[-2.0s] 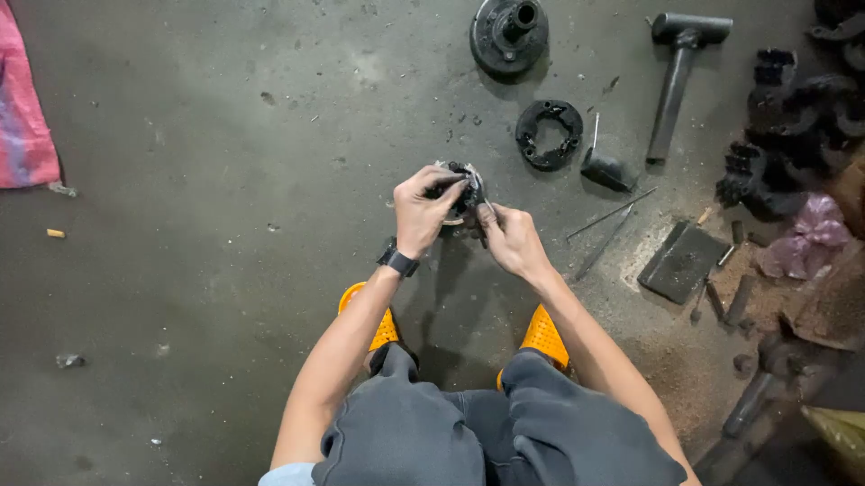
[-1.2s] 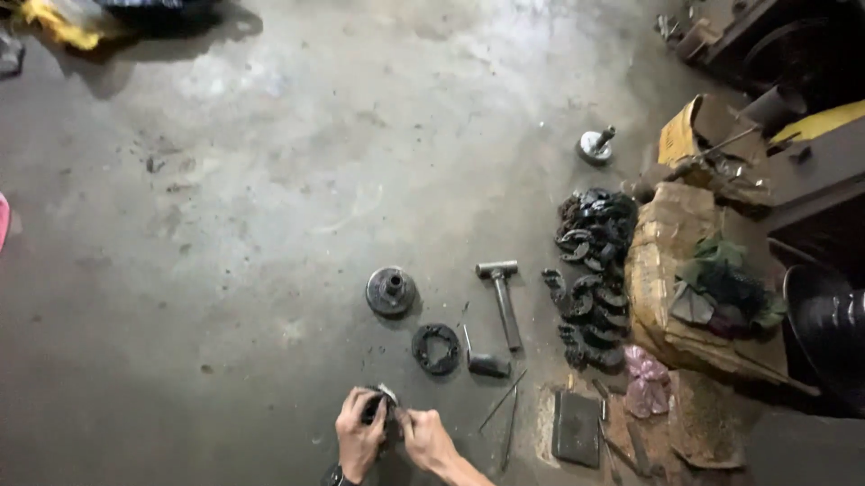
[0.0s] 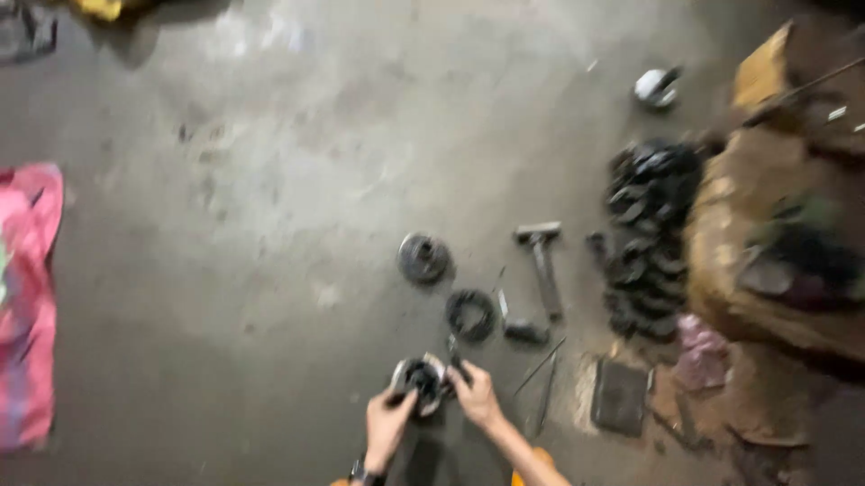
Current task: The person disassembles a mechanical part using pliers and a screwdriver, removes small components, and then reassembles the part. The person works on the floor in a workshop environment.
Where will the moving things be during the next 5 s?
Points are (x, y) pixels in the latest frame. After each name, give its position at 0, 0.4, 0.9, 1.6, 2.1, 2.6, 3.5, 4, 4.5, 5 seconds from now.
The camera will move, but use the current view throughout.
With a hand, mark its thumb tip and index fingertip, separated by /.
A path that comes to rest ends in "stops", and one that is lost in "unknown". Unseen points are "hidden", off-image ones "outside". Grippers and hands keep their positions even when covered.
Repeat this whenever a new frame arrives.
pliers: (457, 362) (446, 375) (445, 381) (446, 382) (455, 421) (444, 415) (425, 372) stops
left hand: (415, 393)/(417, 391) (408, 383)/(409, 387) (415, 390)/(415, 390) (409, 393)/(410, 396) (405, 354)/(402, 356) (409, 359)/(403, 360) (401, 365)/(403, 355) stops
right hand: (448, 371)/(453, 362) (432, 382)/(435, 394) (426, 393)/(432, 400) (432, 397)/(437, 407) (446, 427)/(451, 452) (438, 419)/(442, 442) (413, 365)/(422, 382) (415, 363)/(423, 376) (419, 360)/(427, 381) (419, 360)/(431, 383)

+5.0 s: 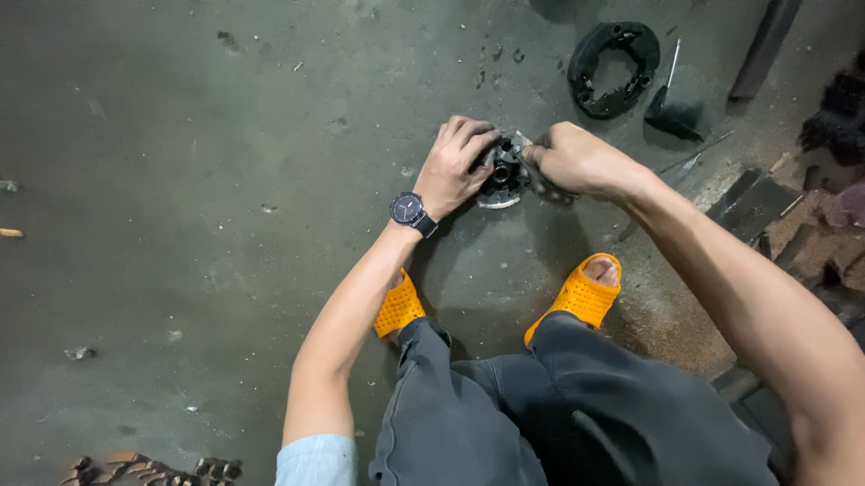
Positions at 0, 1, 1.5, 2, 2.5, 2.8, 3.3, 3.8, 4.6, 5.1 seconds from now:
round silver clutch assembly: (497, 171) (494, 177) (508, 177) (508, 177) (511, 183) (515, 184) (512, 184) (507, 182) (514, 172) (511, 170)
pliers: (530, 162) (502, 147) (612, 211) (587, 230) (552, 194) (548, 197) (540, 193) (547, 213) (619, 191) (569, 248)
left hand: (491, 151)/(497, 135) (484, 216)/(472, 152) (494, 85)/(481, 70) (534, 83)/(525, 65) (531, 173)/(533, 168) (535, 187)/(535, 186) (534, 198)/(533, 196) (494, 168)/(490, 166) (508, 136)/(498, 133) (514, 133)/(501, 127)
right hand: (523, 150)/(534, 190) (510, 159)/(523, 173) (579, 215)/(576, 216) (573, 244)/(573, 242) (563, 200)/(553, 221) (551, 210)/(546, 230) (550, 207)/(542, 230) (534, 227)/(527, 224) (601, 200)/(582, 215) (555, 256)/(547, 273)

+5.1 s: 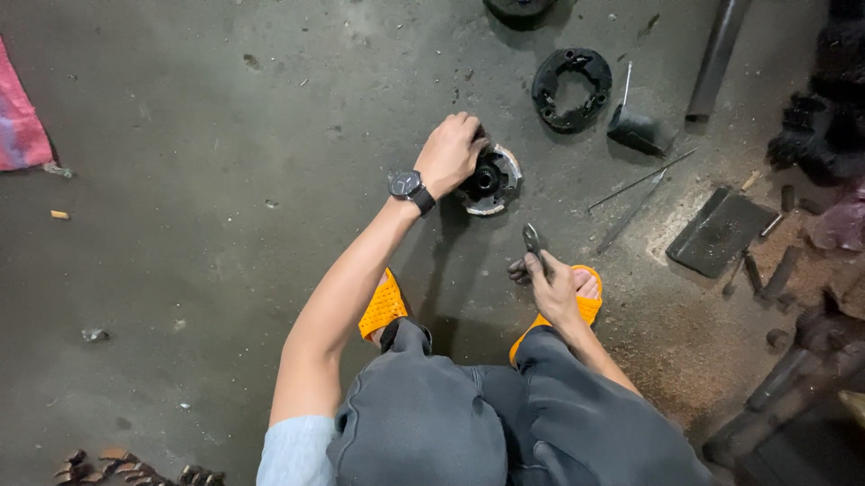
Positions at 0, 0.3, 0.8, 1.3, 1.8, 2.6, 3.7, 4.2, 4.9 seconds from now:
round silver clutch assembly: (487, 180) (486, 179) (485, 179) (482, 175) (481, 176) (482, 186) (438, 98) stops
pliers: (534, 247) (526, 189) (501, 174) (501, 165) (498, 154) (480, 144) hidden hidden (578, 184)
black ring of clutch shoes: (570, 89) (570, 89) (570, 89) (570, 89) (570, 89) (570, 89) (529, 156) (506, 195) (514, 247)
left hand: (484, 143)/(473, 138) (478, 155)/(476, 143) (473, 154)/(472, 143) (469, 152)/(469, 138) (470, 153)/(471, 137) (480, 217)/(461, 151) (488, 176)/(470, 136) (475, 202)/(483, 187) (492, 243)/(515, 229)
right hand: (520, 253)/(515, 272) (510, 205)/(518, 213) (488, 159)/(494, 184) (490, 152)/(497, 173) (498, 149)/(512, 171) (486, 153)/(503, 163) (520, 199)/(531, 108) (524, 205)/(530, 182) (526, 257)/(522, 242)

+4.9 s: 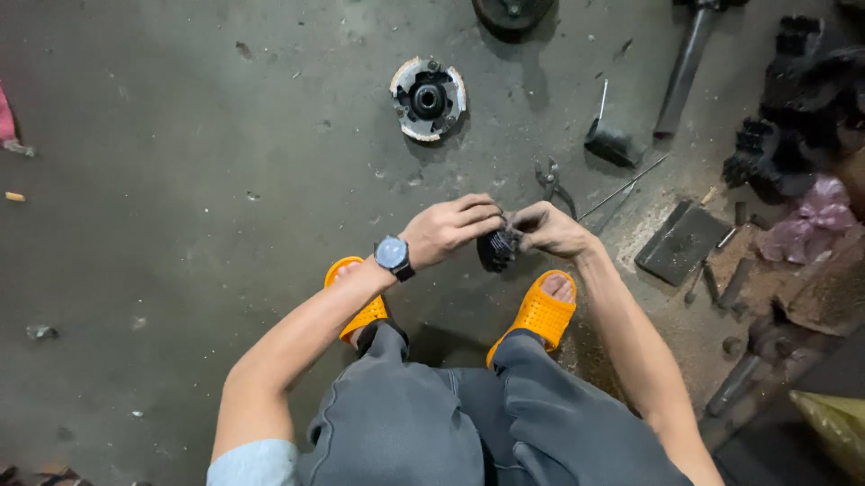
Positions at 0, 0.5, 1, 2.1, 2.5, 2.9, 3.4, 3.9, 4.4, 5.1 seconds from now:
black curved clutch shoe: hidden (542, 116) (534, 93) stops
black curved clutch shoe: hidden (451, 176) (451, 178) (481, 194) (460, 203) (459, 167) (458, 161) (457, 169) (428, 157) (432, 178)
black curved clutch shoe: hidden (472, 194) (491, 177) (504, 186) (508, 192) (521, 175) (491, 179) (485, 189) (454, 166) (454, 166)
left hand: (481, 232)/(502, 220) (460, 186)/(458, 176) (454, 190)/(449, 194) (484, 193)/(487, 187) (465, 208)/(468, 204) (460, 177)/(456, 150) (462, 170)/(461, 173) (462, 180)/(459, 174) (433, 169)/(428, 155) (430, 189)/(436, 174)
right hand: (509, 253)/(506, 238) (523, 129)/(554, 91) (483, 202)/(489, 201) (494, 198)/(502, 173) (490, 199)/(501, 186) (511, 179)/(523, 166) (495, 174)/(496, 165) (486, 189)/(484, 183) (585, 115)/(595, 112) (689, 161)/(686, 162)

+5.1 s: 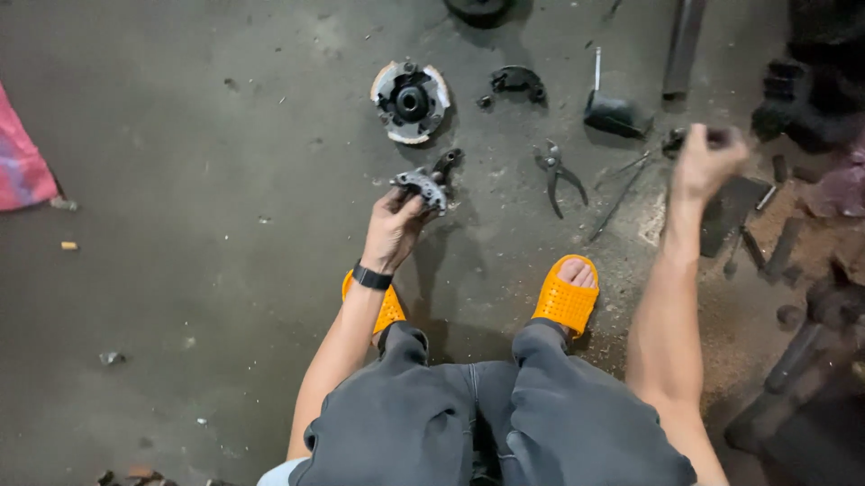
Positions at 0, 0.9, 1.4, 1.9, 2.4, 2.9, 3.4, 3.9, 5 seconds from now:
thin metal rod screwdriver: (629, 165) (516, 215) hidden hidden hidden hidden (536, 232) (499, 235) (539, 178)
black curved clutch shoe: (420, 188) (449, 205) (462, 256) (472, 269) (485, 288) (492, 299) (466, 230) (466, 227) (345, 175)
left hand: (420, 199)/(425, 182) (452, 210)/(447, 193) (458, 277)/(461, 247) (473, 286)/(480, 266) (485, 296)/(499, 269) (496, 305)/(501, 286) (471, 239)/(467, 222) (464, 216)/(463, 221) (446, 183)/(439, 172)
right hand: (703, 126)/(700, 127) (488, 213)/(490, 212) (460, 275)/(492, 263) (474, 287)/(504, 279) (488, 305)/(511, 289) (493, 309)/(511, 296) (508, 241)/(504, 234) (492, 238)/(494, 237) (539, 193)/(531, 177)

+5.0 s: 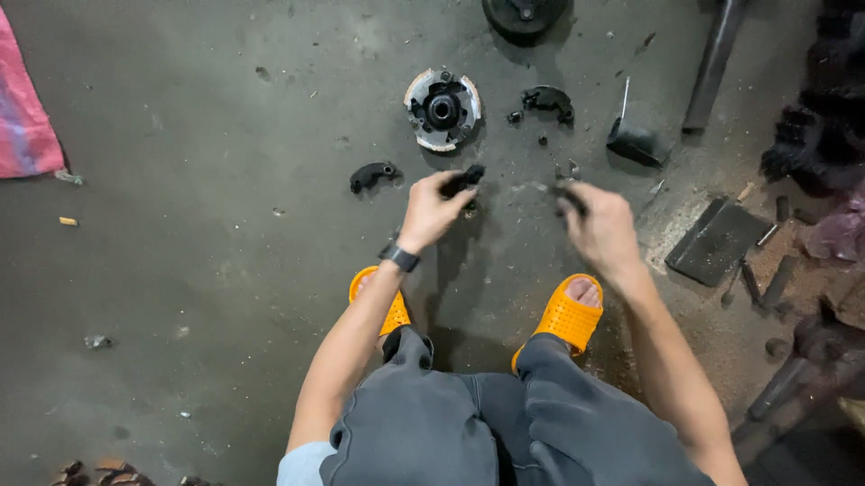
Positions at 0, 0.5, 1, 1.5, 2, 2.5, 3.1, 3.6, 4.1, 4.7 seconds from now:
thin metal rod screwdriver: (568, 196) (547, 217) (538, 221) (520, 230) (621, 203) (561, 218) (501, 222) (518, 219) (541, 192) (540, 253)
black curved clutch shoe: (461, 181) (471, 193) (473, 212) (477, 226) (459, 191) (462, 209) (452, 190) (455, 205) (385, 172) (384, 173)
left hand: (471, 192)/(464, 180) (477, 199)/(477, 188) (468, 199)/(469, 208) (473, 204)/(468, 222) (459, 206)/(442, 190) (469, 219)/(456, 209) (459, 187)/(449, 184) (468, 193)/(458, 194) (364, 192)/(369, 162) (547, 106)/(560, 85)
right hand: (564, 211)/(558, 194) (519, 212)/(517, 208) (514, 220)/(517, 222) (497, 230)/(501, 232) (574, 178)/(552, 151) (555, 219)/(546, 206) (495, 223)/(487, 223) (505, 211)/(495, 197) (549, 204)/(544, 171) (531, 257)/(532, 254)

